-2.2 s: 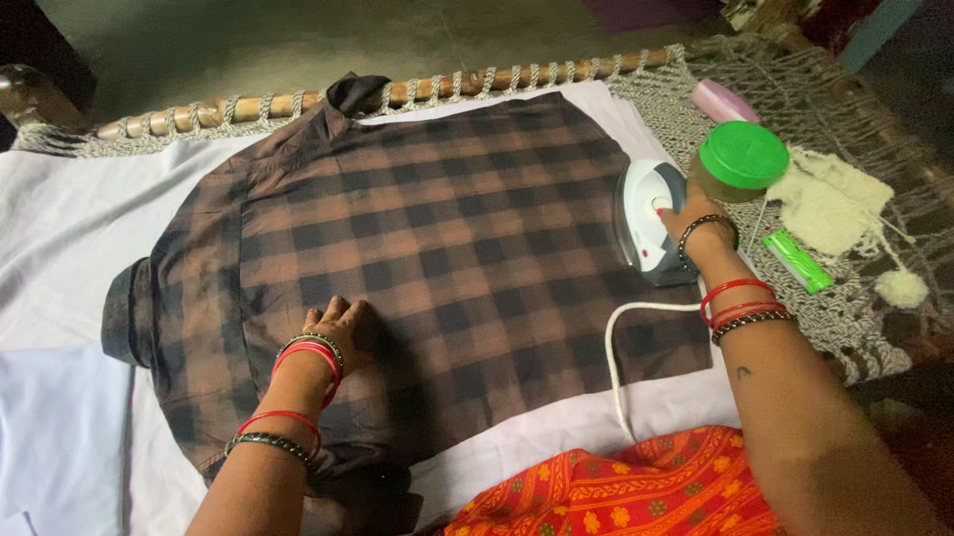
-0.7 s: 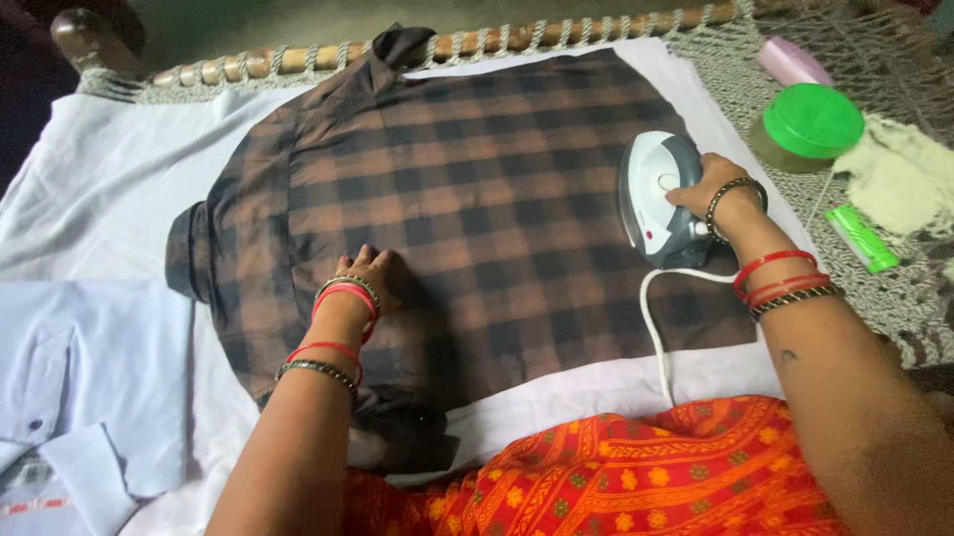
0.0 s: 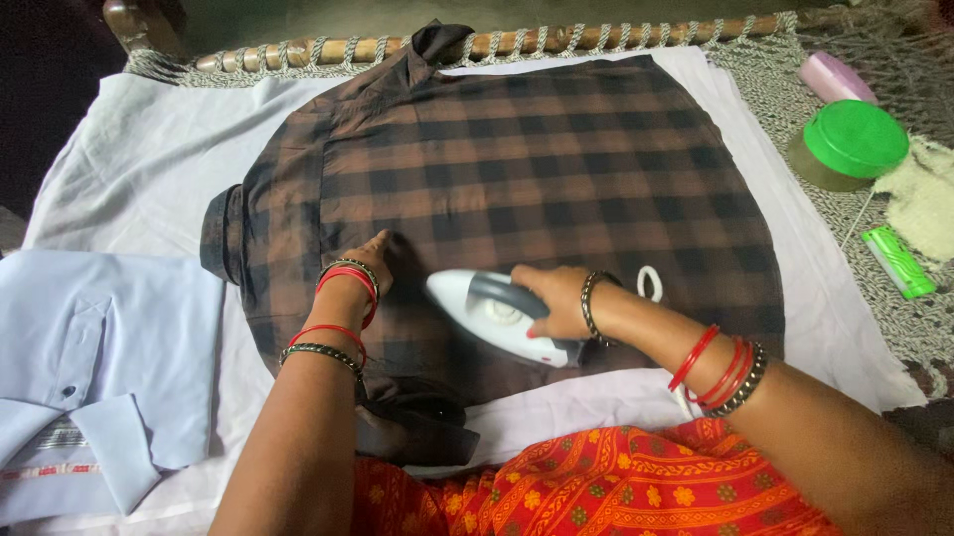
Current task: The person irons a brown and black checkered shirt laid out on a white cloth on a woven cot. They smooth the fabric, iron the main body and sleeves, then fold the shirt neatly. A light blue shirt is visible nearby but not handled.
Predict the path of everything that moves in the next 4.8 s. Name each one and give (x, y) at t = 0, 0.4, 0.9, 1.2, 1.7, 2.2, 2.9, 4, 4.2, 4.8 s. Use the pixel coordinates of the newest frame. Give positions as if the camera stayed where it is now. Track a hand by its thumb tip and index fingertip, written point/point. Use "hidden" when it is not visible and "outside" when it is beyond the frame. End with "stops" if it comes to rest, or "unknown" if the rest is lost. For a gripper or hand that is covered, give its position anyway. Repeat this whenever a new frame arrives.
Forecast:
white and grey electric iron: (505, 317) (487, 317) (570, 245) (666, 221) (746, 219) (637, 223) (490, 351) (649, 221) (647, 210) (506, 233)
right hand: (531, 337)/(517, 289) (518, 330)/(498, 292) (601, 251)/(597, 207) (695, 225)/(705, 178) (752, 215)/(795, 204) (643, 225)/(672, 191) (533, 371)/(502, 325) (669, 220)/(688, 183) (657, 205)/(684, 185) (522, 231)/(529, 195)

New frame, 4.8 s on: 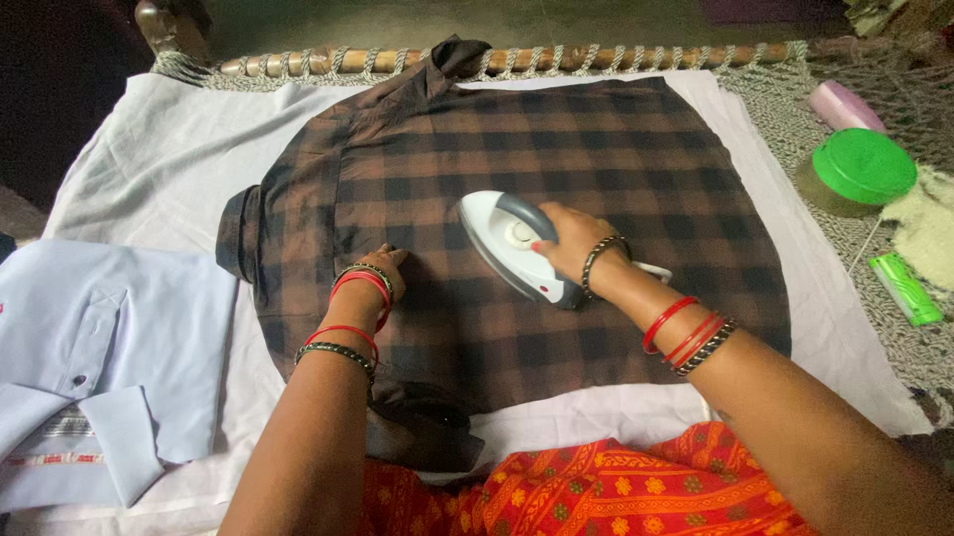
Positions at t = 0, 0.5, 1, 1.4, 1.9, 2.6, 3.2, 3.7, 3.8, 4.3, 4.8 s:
white and grey electric iron: (520, 247) (561, 211) (734, 214) (726, 237) (588, 298) (561, 254) (498, 264) (431, 272) (423, 284) (435, 339) (437, 286)
left hand: (376, 295)/(402, 252) (381, 287)/(399, 252) (389, 287)/(402, 254) (396, 288)/(402, 252) (408, 289)/(407, 251) (409, 292)/(407, 247) (378, 280)/(382, 245) (330, 272)/(332, 232) (326, 278)/(309, 227) (332, 323)/(326, 266) (328, 323)/(321, 263)
right hand: (536, 246)/(544, 211) (572, 206)/(588, 177) (743, 207)/(779, 190) (730, 236)/(762, 214) (591, 315)/(608, 278) (587, 241)/(573, 209) (518, 250)/(506, 222) (446, 260)/(432, 230) (435, 270)/(421, 238) (468, 343)/(430, 308) (460, 283)/(448, 248)

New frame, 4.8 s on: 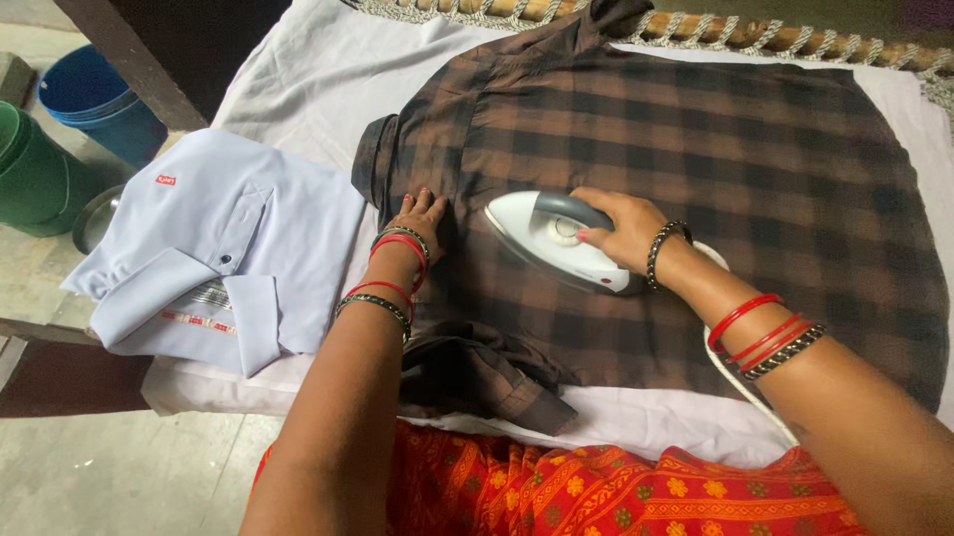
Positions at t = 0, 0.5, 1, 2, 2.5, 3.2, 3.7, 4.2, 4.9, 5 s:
white and grey electric iron: (562, 240) (523, 273) (567, 230) (695, 211) (804, 206) (838, 237) (655, 172) (606, 112) (555, 86) (555, 90)
left hand: (437, 256)/(442, 199) (397, 238)/(368, 173) (453, 202)/(464, 163) (605, 253)/(576, 180) (616, 241)/(590, 178) (591, 243)/(567, 189) (583, 239)/(561, 188) stops
right hand: (588, 242)/(581, 206) (545, 271)/(530, 231) (590, 228)/(582, 192) (717, 205)/(726, 171) (828, 194)/(856, 166) (857, 219)/(887, 199) (677, 162)/(677, 129) (621, 95)/(621, 70) (565, 66)/(563, 40) (560, 76)/(558, 50)

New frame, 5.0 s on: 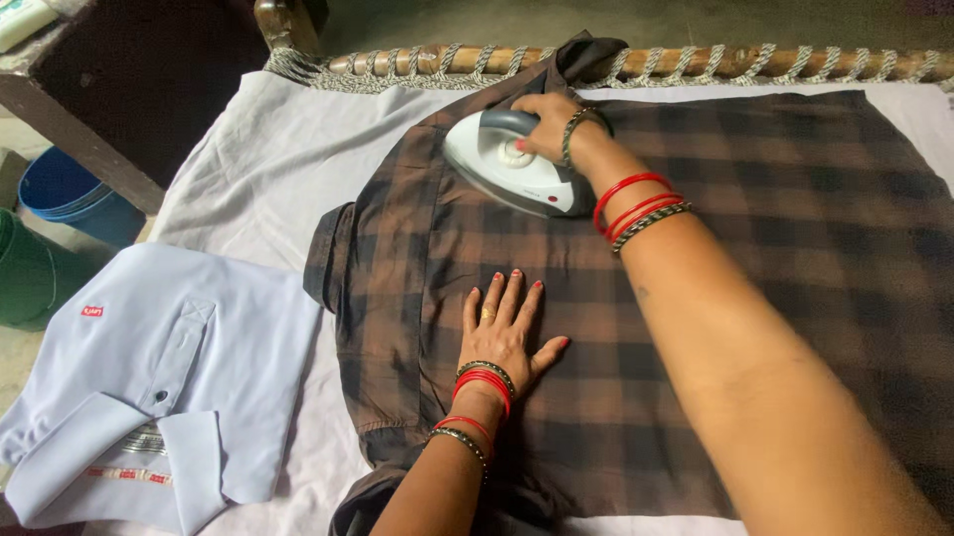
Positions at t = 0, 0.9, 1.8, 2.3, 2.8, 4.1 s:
white and grey electric iron: (514, 162) (449, 181) (452, 195) (463, 183) (372, 249) (348, 284)
left hand: (566, 338)/(535, 279) (564, 340)/(533, 282) (564, 340)/(533, 280) (563, 339)/(534, 280) (552, 361)/(538, 308) (557, 345)/(535, 291)
right hand: (517, 148)/(511, 118) (449, 168)/(437, 142) (464, 187)/(443, 152) (479, 167)/(456, 138) (354, 231)/(378, 202) (304, 255)/(349, 229)

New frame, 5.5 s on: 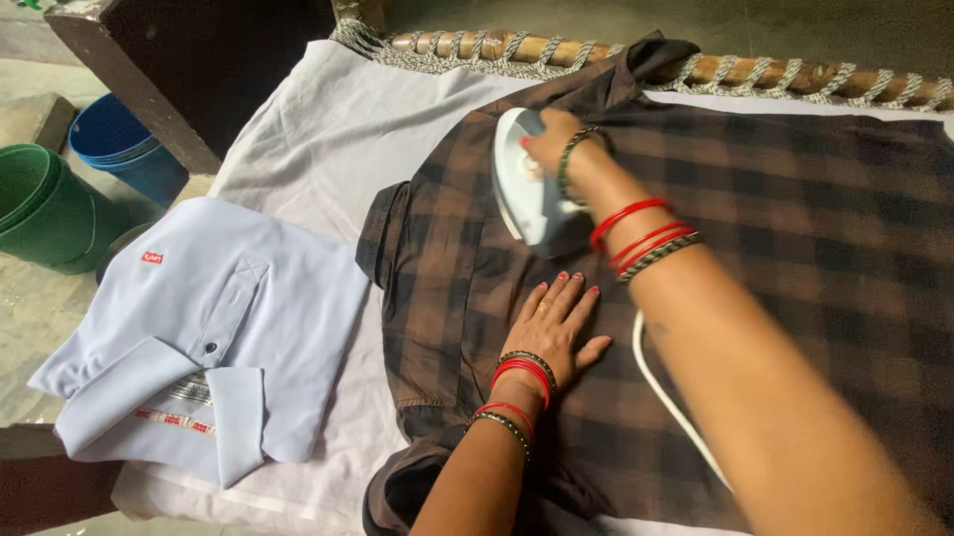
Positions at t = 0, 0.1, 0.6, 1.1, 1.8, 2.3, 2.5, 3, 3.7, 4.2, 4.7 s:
white and grey electric iron: (534, 179) (543, 181) (547, 199) (505, 179) (598, 167) (714, 166) (779, 172) (937, 188) (941, 267) (746, 272) (771, 237)
right hand: (523, 143)/(533, 136) (543, 177)/(563, 130) (574, 199)/(543, 159) (510, 167)/(494, 126) (612, 157)/(598, 113) (732, 157)/(735, 114) (799, 158)/(812, 109) outside outside (766, 271)/(775, 226) (801, 225)/(809, 186)

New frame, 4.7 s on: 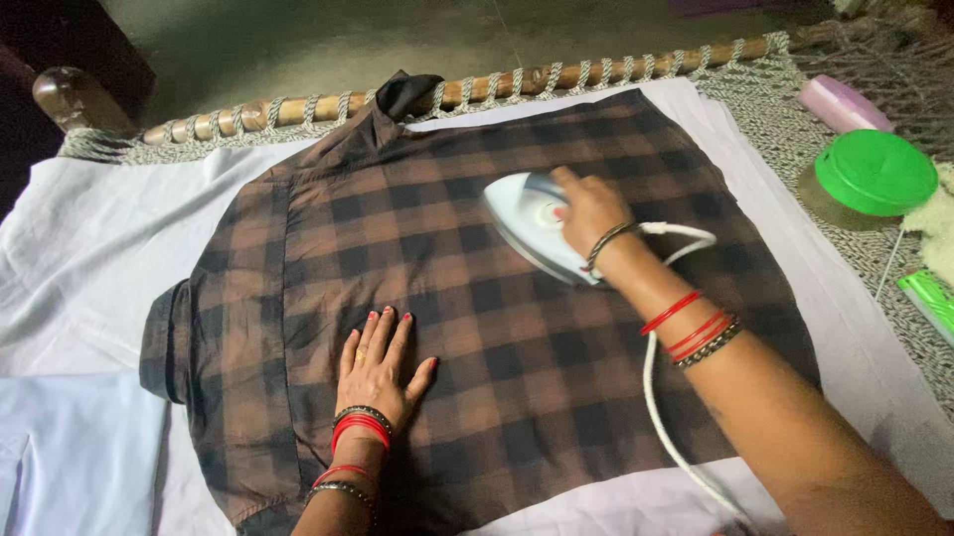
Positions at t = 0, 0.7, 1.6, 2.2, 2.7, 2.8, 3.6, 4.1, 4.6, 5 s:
white and grey electric iron: (547, 225) (711, 192) (440, 268) (462, 289) (639, 196) (672, 191) (561, 218) (381, 259) (351, 321) (388, 270)
left hand: (434, 361)/(405, 312) (431, 360)/(401, 312) (433, 362)/(370, 309) (437, 361)/(370, 307) (435, 363)/(382, 310) (434, 363)/(384, 311) (431, 361)/(387, 311) (366, 331)/(318, 296) (264, 354)/(240, 321) (265, 355)/(242, 322)
right hand: (563, 209)/(557, 175) (722, 168)/(745, 141) (445, 255)/(431, 218) (476, 282)/(458, 245) (654, 178)/(660, 141) (685, 173)/(697, 136) (561, 198)/(570, 164) (380, 242)/(368, 207) (359, 326)/(328, 283) (392, 252)/(374, 213)

